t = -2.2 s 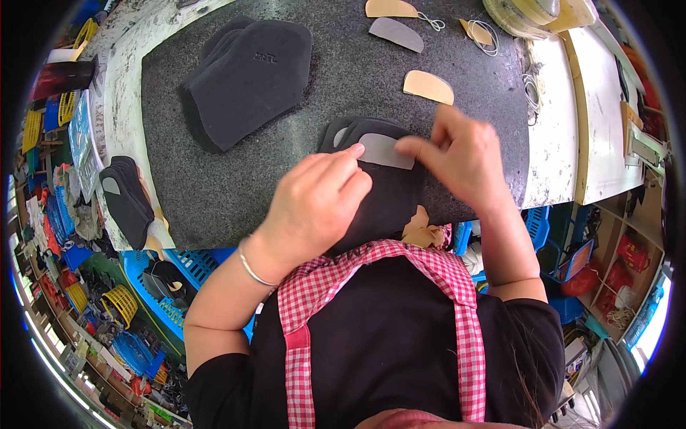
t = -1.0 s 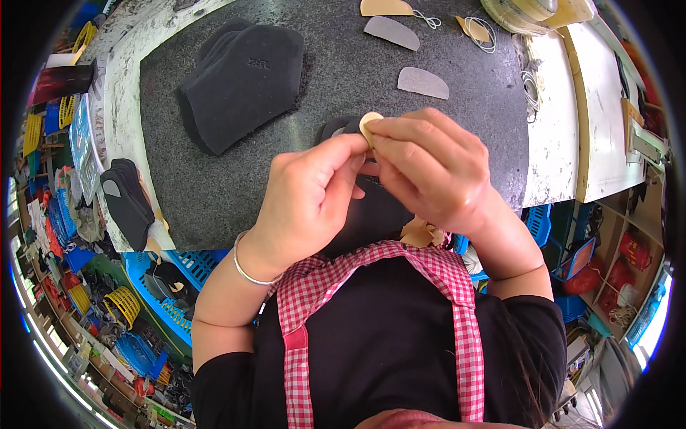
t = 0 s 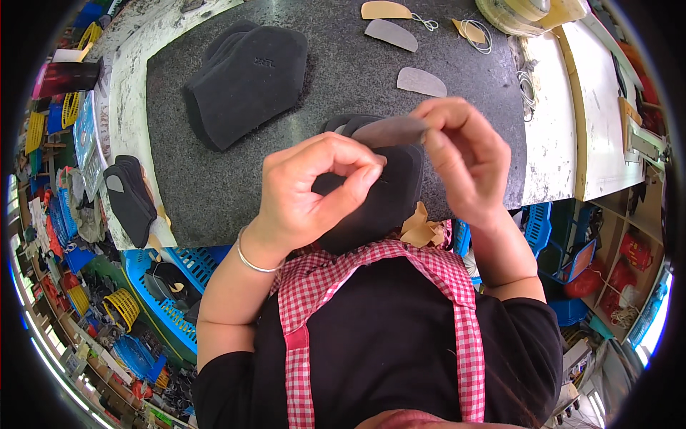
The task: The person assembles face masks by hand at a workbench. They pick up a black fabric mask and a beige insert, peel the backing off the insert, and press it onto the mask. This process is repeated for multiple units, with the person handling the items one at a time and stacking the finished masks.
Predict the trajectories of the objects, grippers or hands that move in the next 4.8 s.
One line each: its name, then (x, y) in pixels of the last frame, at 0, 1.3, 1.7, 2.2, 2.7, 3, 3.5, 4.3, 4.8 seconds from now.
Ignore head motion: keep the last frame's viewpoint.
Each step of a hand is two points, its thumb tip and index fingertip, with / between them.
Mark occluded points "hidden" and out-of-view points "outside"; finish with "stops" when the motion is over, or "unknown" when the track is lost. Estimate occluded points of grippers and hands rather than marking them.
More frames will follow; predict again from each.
black fabric mask: (252, 84) (252, 84) (252, 78) (371, 172) (389, 194) stops
black fabric mask: hidden hidden hidden (249, 86) (249, 86) (249, 86) (249, 86) (249, 86) (251, 61)
beige and grey insert: (390, 132) (381, 158) (381, 156) hidden hidden hidden hidden hidden hidden
beige and grey insert: (421, 82) (421, 82) (412, 83) (427, 97) (371, 141) (386, 155) (417, 155) (380, 149) (380, 147)
left hand: (378, 184)/(369, 164) (367, 207)/(373, 188) (253, 124)/(254, 94) (382, 223)/(387, 195) (365, 164)/(374, 152) (372, 167)/(371, 164) (376, 204)/(376, 193) (363, 199)/(369, 184) (242, 110)/(253, 84)
right hand: (420, 136)/(422, 130) (390, 153)/(411, 151) (415, 78)/(431, 68) (418, 110)/(411, 92) (392, 160)/(383, 152) (418, 153)/(417, 150) (434, 166)/(442, 159) (395, 137)/(412, 120) (426, 84)/(423, 69)

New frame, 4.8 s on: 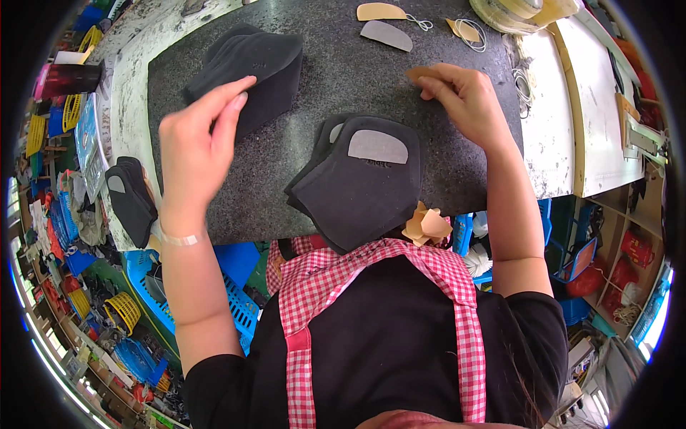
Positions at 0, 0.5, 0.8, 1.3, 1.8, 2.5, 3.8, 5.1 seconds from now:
black fabric mask: (252, 62) (375, 205) (375, 205) (375, 205) (375, 205) (375, 205) hidden hidden
beige and grey insert: (422, 75) (381, 140) (377, 118) (371, 129) (388, 131) (367, 140) hidden hidden
beige and grey insert: (381, 12) (381, 12) (381, 12) (381, 12) (381, 12) (381, 12) (355, 138) (387, 164)
left hand: (243, 109)/(253, 84) (361, 158)/(366, 158) (353, 138)/(367, 138) (378, 158)/(380, 146) (386, 182)/(390, 174) (361, 194)/(368, 173) (361, 164)/(371, 157) (347, 183)/(348, 175)
right hand: (424, 84)/(421, 70) (388, 149)/(387, 121) (378, 141)/(376, 126) (391, 143)/(390, 134) (407, 166)/(414, 149) (382, 141)/(396, 140) (381, 162)/(375, 148) (416, 177)/(419, 161)

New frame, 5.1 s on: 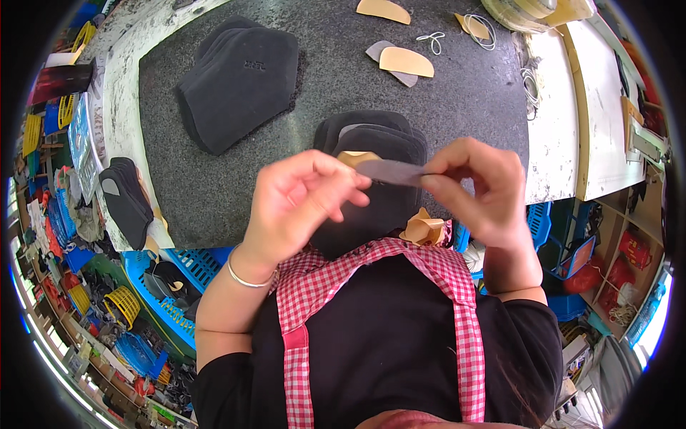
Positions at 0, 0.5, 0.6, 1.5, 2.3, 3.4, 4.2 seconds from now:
black fabric mask: (241, 88) (241, 88) (241, 88) (241, 88) (362, 159) (378, 211) (378, 211)
beige and grey insert: (390, 172) (412, 159) (403, 171) (376, 157) hidden hidden hidden
beige and grey insert: (406, 61) (406, 61) (406, 61) (406, 61) (457, 51) (379, 146) (387, 157)
beige backing paper: (356, 159) (343, 152) (326, 143) hidden (241, 154) stops
left hand: (348, 189)/(349, 181) (361, 207)/(369, 185) (361, 199)/(363, 175) (302, 152)/(309, 119) (333, 211)/(348, 174) (371, 169)/(371, 158) (363, 202)/(364, 189)
right hand: (420, 184)/(424, 167) (443, 157)/(444, 159) (434, 163)/(436, 165) (404, 102)/(432, 91) (446, 64)/(442, 52) (392, 165)/(392, 158) (411, 151)/(413, 157)

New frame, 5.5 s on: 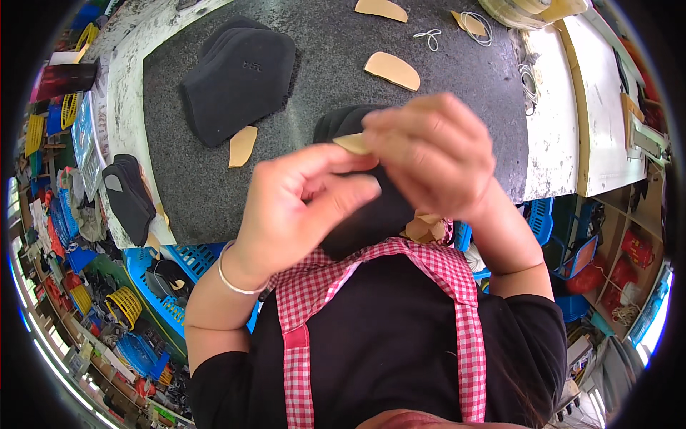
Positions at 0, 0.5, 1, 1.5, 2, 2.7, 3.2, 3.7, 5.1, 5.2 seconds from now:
black fabric mask: (240, 84) (240, 84) (240, 84) (240, 84) (240, 84) (241, 81) (267, 70) (377, 200) stops
beige and grey insert: (355, 143) (362, 141) (314, 132) (379, 140) (371, 145) (373, 143) (373, 143) hidden hidden hidden
beige and grey insert: (392, 71) (392, 71) (392, 71) (392, 71) (392, 71) (386, 65) (409, 66) (363, 137) (388, 134) (396, 132)
beige backing paper: hidden hidden (440, 242) (273, 135) stops
beige backing paper: hidden hidden hidden hidden hidden hidden hidden hidden (436, 221) (416, 215)
left hand: (369, 190)/(372, 165) (358, 166)/(367, 154) (288, 132)/(305, 151) (362, 216)/(368, 196) (368, 213)/(368, 179) (236, 124)/(240, 77) (244, 132)/(252, 106) (358, 168)/(372, 154) (361, 163)/(364, 160) (378, 172)/(381, 164)
right hand: (389, 142)/(378, 121) (381, 161)/(382, 152) (452, 225)/(444, 197) (407, 141)/(410, 150) (397, 146)/(402, 156) (389, 75)/(395, 57) (417, 71)/(409, 60) (381, 177)/(372, 151) (407, 193)/(425, 173) (394, 171)/(413, 164)

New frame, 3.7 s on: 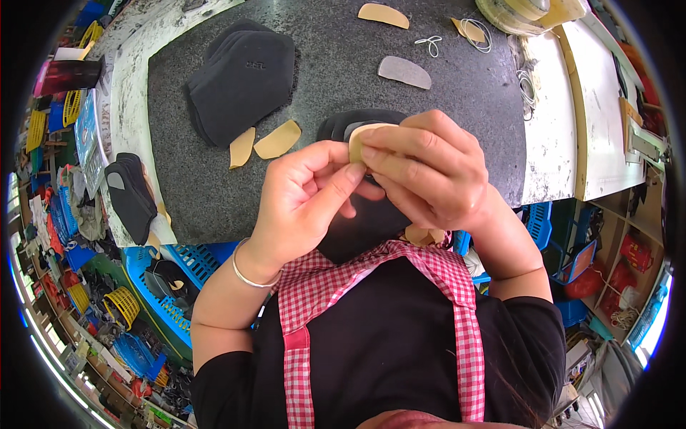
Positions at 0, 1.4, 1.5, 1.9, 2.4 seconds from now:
beige and grey insert: (366, 139) (390, 137) (397, 136) (386, 159) (382, 161)
beige backing paper: hidden (435, 223) (416, 217) (435, 206) (426, 226)
left hand: (360, 171)/(373, 157) (362, 165)/(366, 162) (379, 174)/(382, 167) (362, 199)/(368, 187) (331, 169)/(337, 146)
right hand: (382, 179)/(374, 153) (407, 195)/(424, 176) (395, 174)/(413, 167) (410, 162)/(417, 170) (426, 192)/(444, 168)

